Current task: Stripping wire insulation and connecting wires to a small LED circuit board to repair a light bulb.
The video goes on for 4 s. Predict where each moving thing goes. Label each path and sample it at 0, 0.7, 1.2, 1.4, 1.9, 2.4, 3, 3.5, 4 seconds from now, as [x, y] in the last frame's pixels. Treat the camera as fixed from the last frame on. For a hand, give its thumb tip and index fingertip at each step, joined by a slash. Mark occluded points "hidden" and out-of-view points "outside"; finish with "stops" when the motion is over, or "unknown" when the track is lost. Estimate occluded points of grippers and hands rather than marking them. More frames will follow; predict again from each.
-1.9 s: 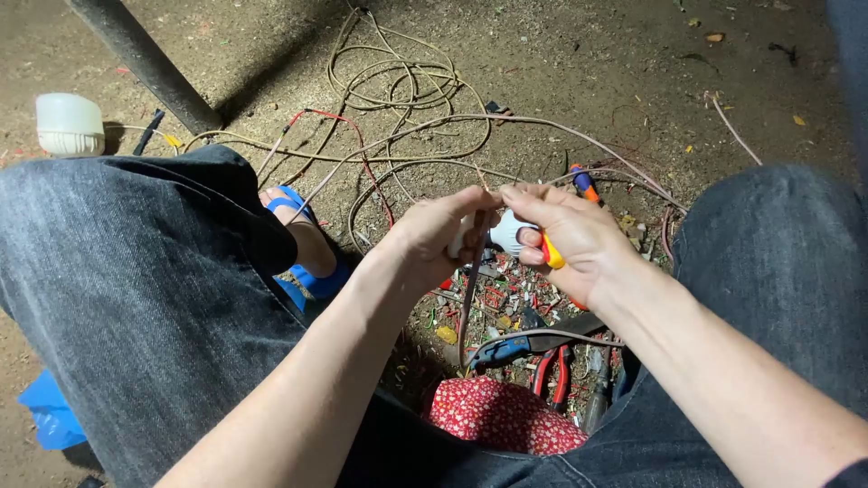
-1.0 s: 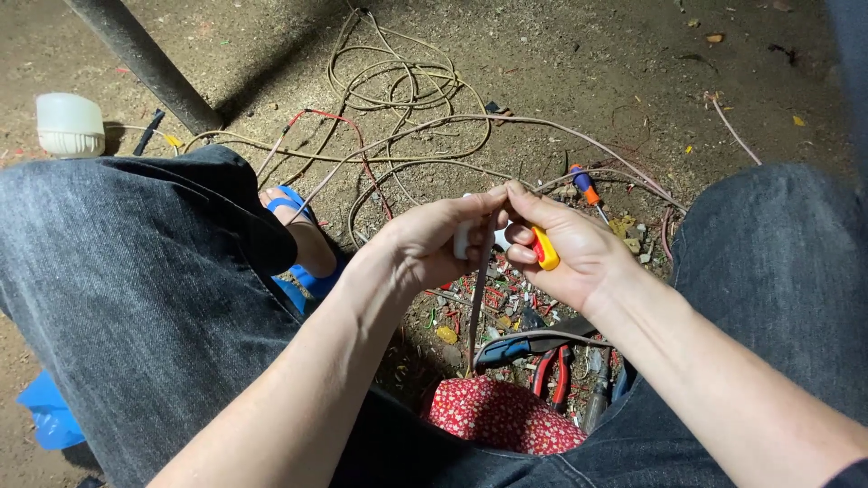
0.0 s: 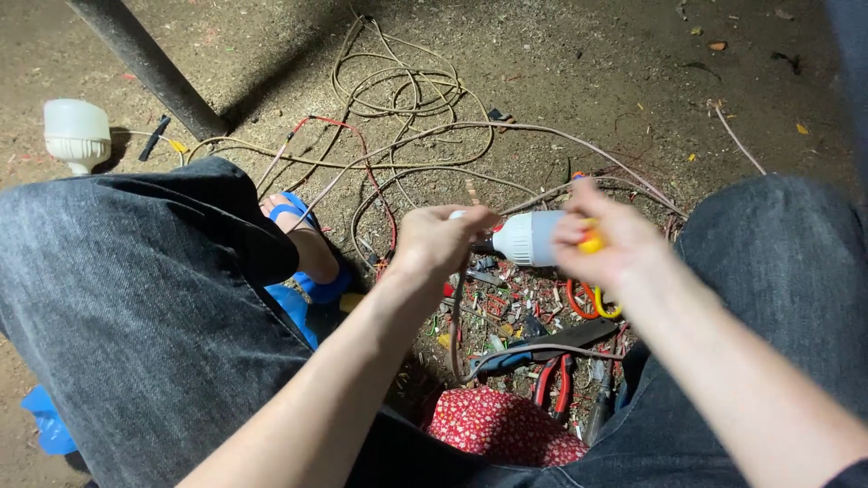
pinkish-gray electrical cable: [460, 287] [468, 280] [463, 285] [478, 295] [482, 291] [498, 288] [491, 299] stops
yellow and red screwdriver: [590, 240] [523, 268] [517, 279] [517, 283] [518, 293] [545, 298] [530, 295] stops
small white plastic socket piece: [457, 218] [451, 243] [436, 244] [415, 231] [428, 240] [443, 251] [437, 226] stops
left hand: [495, 219]/[490, 223] [486, 191]/[482, 194] [471, 194]/[464, 200] [444, 179]/[442, 189] [478, 198]/[466, 209] [487, 207]/[502, 214] [483, 224]/[463, 246] [485, 209]/[481, 224] [476, 226]/[464, 239]
right hand: [586, 174]/[587, 197] [496, 196]/[501, 218] [492, 219]/[500, 230] [488, 216]/[491, 229] [479, 233]/[480, 242] [503, 217]/[491, 239] [480, 240]/[487, 253] [480, 225]/[481, 243] [480, 229]/[485, 247]

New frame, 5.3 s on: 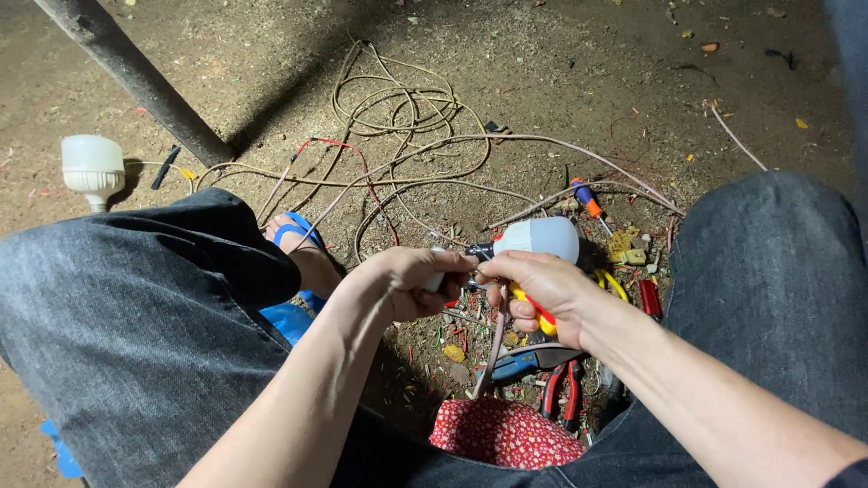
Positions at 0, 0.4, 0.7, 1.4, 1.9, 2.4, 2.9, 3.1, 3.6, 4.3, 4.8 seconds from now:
pinkish-gray electrical cable: [500, 323] [508, 310] [512, 310] [515, 316] [516, 315] [514, 321] [517, 311] [510, 313] [513, 327] [528, 320] [532, 301]
yellow and red screwdriver: [536, 310] [551, 313] [555, 314] [552, 313] [561, 313] [553, 314] [563, 310] [552, 313] [547, 291] [541, 261] [568, 287]
small white plastic socket piece: [434, 277] [449, 255] [445, 250] [442, 262] [447, 244] [442, 274] [452, 239] [450, 244] [433, 290] [455, 250] [471, 221]
left hand: [468, 268]/[460, 273] [485, 247]/[485, 248] [478, 246]/[478, 252] [476, 256]/[461, 270] [485, 250]/[477, 255] [472, 260]/[466, 270] [488, 240]/[483, 246] [473, 251]/[467, 264] [466, 272]/[456, 281] [491, 248]/[476, 263] [490, 228]/[497, 230]
right hand: [482, 266]/[487, 276] [502, 251]/[505, 261] [498, 251]/[495, 263] [488, 259]/[498, 268] [501, 255]/[501, 264] [490, 261]/[495, 267] [503, 248]/[501, 254] [488, 251]/[489, 263] [479, 283]/[488, 273] [505, 266]/[500, 256] [515, 239]/[511, 238]

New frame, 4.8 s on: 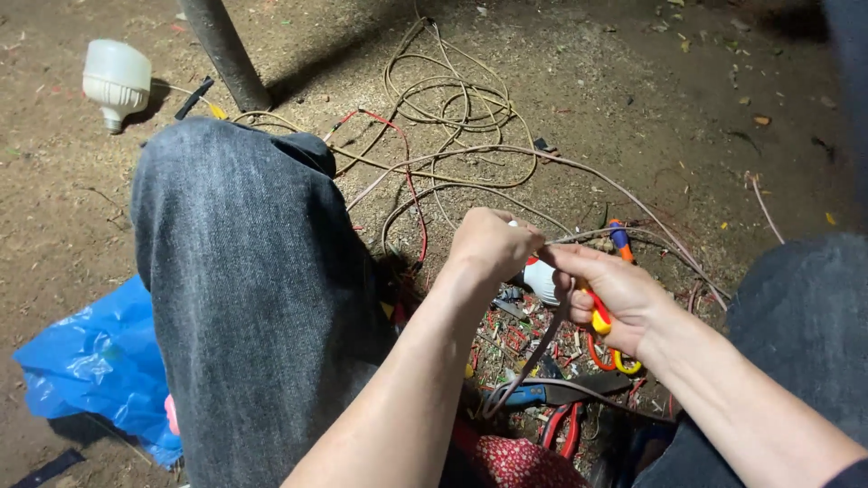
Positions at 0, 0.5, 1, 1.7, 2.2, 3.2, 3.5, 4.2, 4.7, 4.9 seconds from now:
pinkish-gray electrical cable: [557, 316] [560, 327] [567, 331] [580, 311] [542, 342] [555, 339] [580, 292] [568, 279] [565, 285] [559, 294]
yellow and red screwdriver: [595, 310] [610, 325] [606, 345] [632, 330] [597, 361] [593, 329] [623, 290] [619, 293] [614, 295] [609, 302]
small white plastic socket piece: [514, 226] hidden hidden [545, 228] [528, 241] [524, 244] [523, 245] [536, 245] [525, 258] [507, 264]
left hand: [533, 237]/[535, 241] [522, 247]/[518, 247] [541, 259]/[528, 253] [579, 248]/[568, 247] [551, 244]/[537, 261] [497, 217]/[481, 227] [553, 212]/[550, 221] [589, 202]/[574, 209] [579, 214]/[562, 227] [559, 221]/[539, 236]
right hand: [555, 254]/[549, 252] [553, 256]/[549, 262] [560, 270]/[559, 274] [575, 250]/[583, 271] [553, 299]/[552, 304] [563, 283]/[564, 285] [617, 224]/[603, 232] [610, 228]/[600, 225] [606, 231]/[587, 220] [590, 234]/[582, 240]

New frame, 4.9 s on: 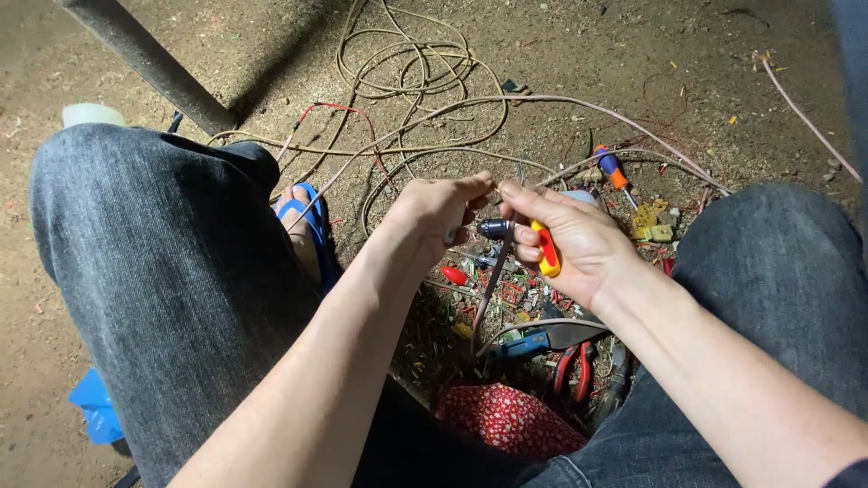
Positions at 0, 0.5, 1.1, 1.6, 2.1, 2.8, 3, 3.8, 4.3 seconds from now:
pinkish-gray electrical cable: [503, 252] [517, 257] [504, 257] [494, 253] [482, 266] [509, 260] [517, 259] [534, 254] [541, 255]
yellow and red screwdriver: [545, 249] [557, 258] [546, 255] [543, 255] [530, 271] [541, 273] [551, 272] [571, 252] [576, 256]
small white plastic socket piece: [452, 233] [447, 219] hidden hidden hidden hidden hidden [439, 164] [437, 171]
left hand: [490, 177]/[480, 196] [485, 156]/[477, 178] [486, 180]/[476, 196] [472, 187]/[454, 208] [456, 193]/[442, 204] [453, 172]/[428, 191] [416, 160]/[393, 181] [476, 175]/[482, 168] [470, 182]/[475, 179]
right hand: [505, 184]/[508, 192] [514, 197]/[524, 212] [508, 196]/[514, 202] [508, 200]/[506, 200] [489, 211]/[493, 212] [490, 193]/[495, 203] [504, 189]/[504, 200] [532, 176]/[528, 201] [536, 180]/[529, 206]

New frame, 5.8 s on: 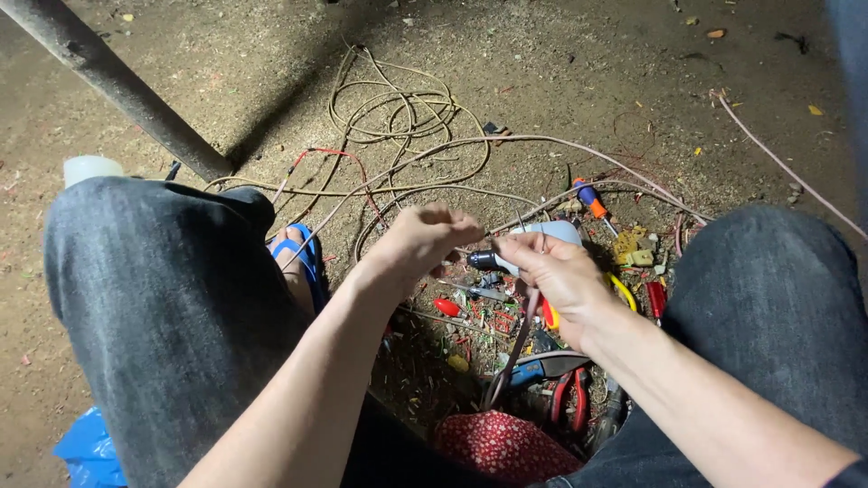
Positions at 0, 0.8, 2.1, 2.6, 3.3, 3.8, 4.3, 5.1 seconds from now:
pinkish-gray electrical cable: [532, 305] [529, 305] [536, 305] [523, 304] [497, 299] [505, 294] [496, 312] [493, 316]
yellow and red screwdriver: [549, 310] [553, 308] [560, 309] [554, 305] [539, 301] [542, 292] [534, 309] [531, 315]
small white plastic socket piece: hidden [467, 237] [468, 237] hidden hidden [443, 259] hidden hidden
left hand: [479, 223]/[469, 236] [489, 244]/[498, 241] [499, 250]/[508, 237] [490, 237]/[488, 238] [461, 218]/[464, 226] [483, 206]/[475, 221] [472, 231]/[453, 254] [461, 245]/[443, 265]
right hand: [497, 243]/[505, 250] [513, 248]/[512, 254] [504, 245]/[523, 256] [511, 236]/[509, 250] [501, 238]/[491, 252] [511, 224]/[504, 241] [494, 243]/[487, 261] [484, 257]/[486, 277]

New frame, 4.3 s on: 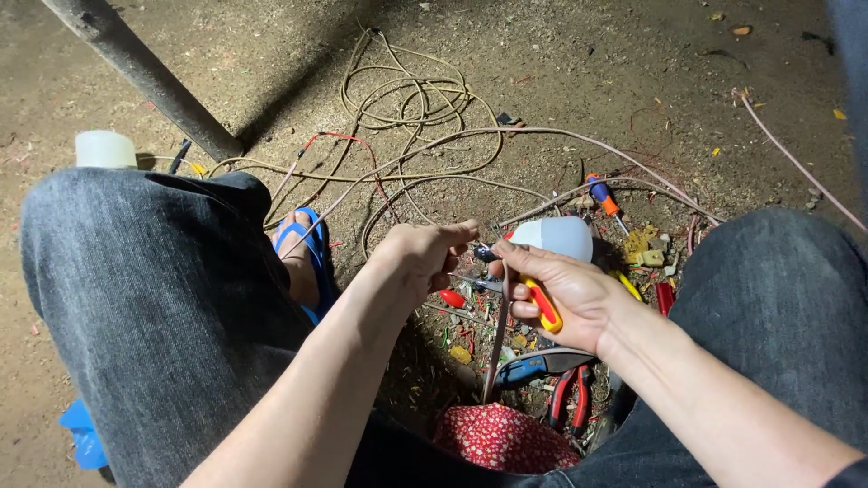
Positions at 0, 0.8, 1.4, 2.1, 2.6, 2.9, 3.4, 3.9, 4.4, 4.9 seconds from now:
pinkish-gray electrical cable: [503, 306] [500, 310] [512, 311] [511, 237] [515, 244] [520, 274] [504, 295] stops
yellow and red screwdriver: [542, 305] [539, 310] [547, 312] [563, 241] [566, 255] [553, 285] [537, 306] stops
small white plastic socket piece: hidden hidden hidden hidden [455, 244] [437, 223] [456, 199] [459, 200] stops
left hand: [481, 224]/[462, 246] [470, 237]/[451, 256] [442, 230]/[432, 247] [522, 227]/[518, 242] [472, 197]/[477, 213] [428, 213]/[419, 201] [439, 180]/[447, 173] [442, 194]/[448, 184] stops
right hand: [504, 236]/[496, 254] [494, 250]/[494, 270] [501, 249]/[503, 268] [534, 158]/[535, 182] [534, 174]/[532, 188] [509, 207]/[499, 221] [485, 232]/[483, 252] stops

